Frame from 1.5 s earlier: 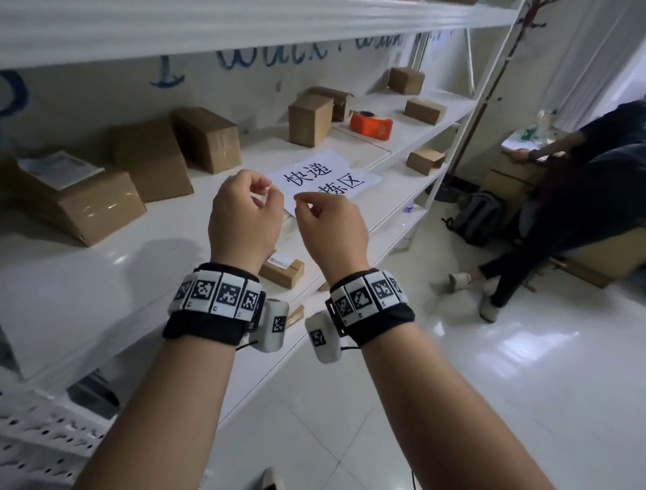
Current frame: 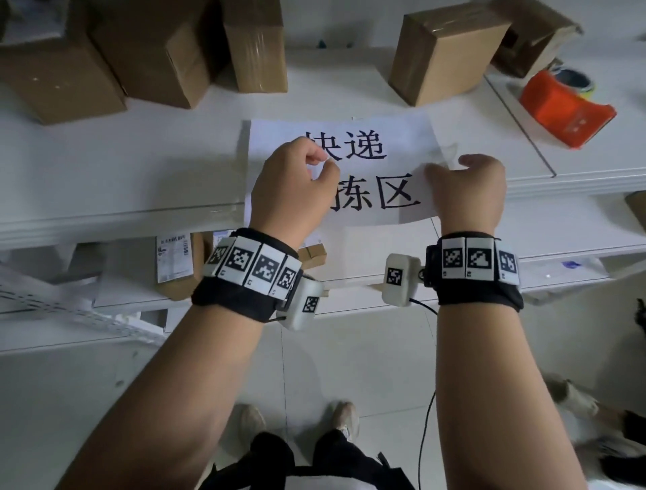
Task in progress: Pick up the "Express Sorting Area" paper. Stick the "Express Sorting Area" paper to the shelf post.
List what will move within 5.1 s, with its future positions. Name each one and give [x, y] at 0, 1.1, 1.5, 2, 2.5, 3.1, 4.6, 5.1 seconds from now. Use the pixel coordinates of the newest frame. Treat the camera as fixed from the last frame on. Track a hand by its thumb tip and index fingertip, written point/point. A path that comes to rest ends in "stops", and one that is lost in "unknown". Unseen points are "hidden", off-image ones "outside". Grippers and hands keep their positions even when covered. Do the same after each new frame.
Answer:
white "Express Sorting Area" paper sign: [341, 170] [456, 60] [291, 133] outside hidden hidden hidden hidden
left hand: [325, 160]/[325, 160] [293, 118]/[265, 139] [163, 183]/[126, 172] outside unknown
right hand: [437, 164]/[441, 165] [636, 74]/[614, 105] [465, 126]/[445, 159] outside unknown

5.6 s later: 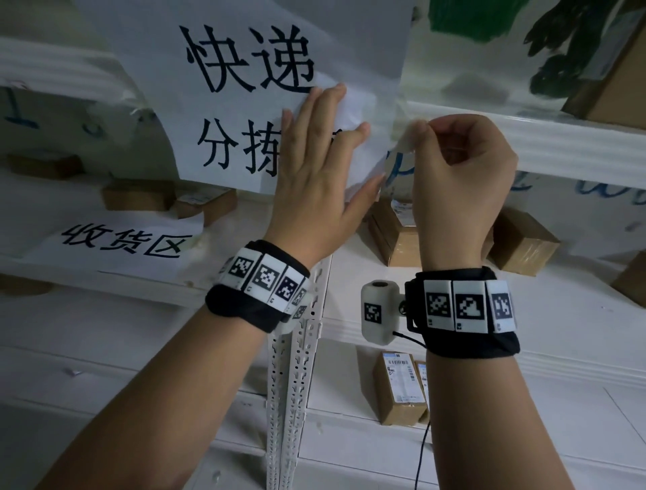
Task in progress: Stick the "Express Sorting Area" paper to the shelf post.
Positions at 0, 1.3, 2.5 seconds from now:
white "Express Sorting Area" paper sign: [257, 99] [247, 99] [245, 92]
left hand: [367, 174]/[356, 140] [354, 160]/[377, 115] [356, 158]/[362, 80]
right hand: [429, 123]/[427, 130] [420, 121]/[439, 111] [437, 103]/[443, 113]

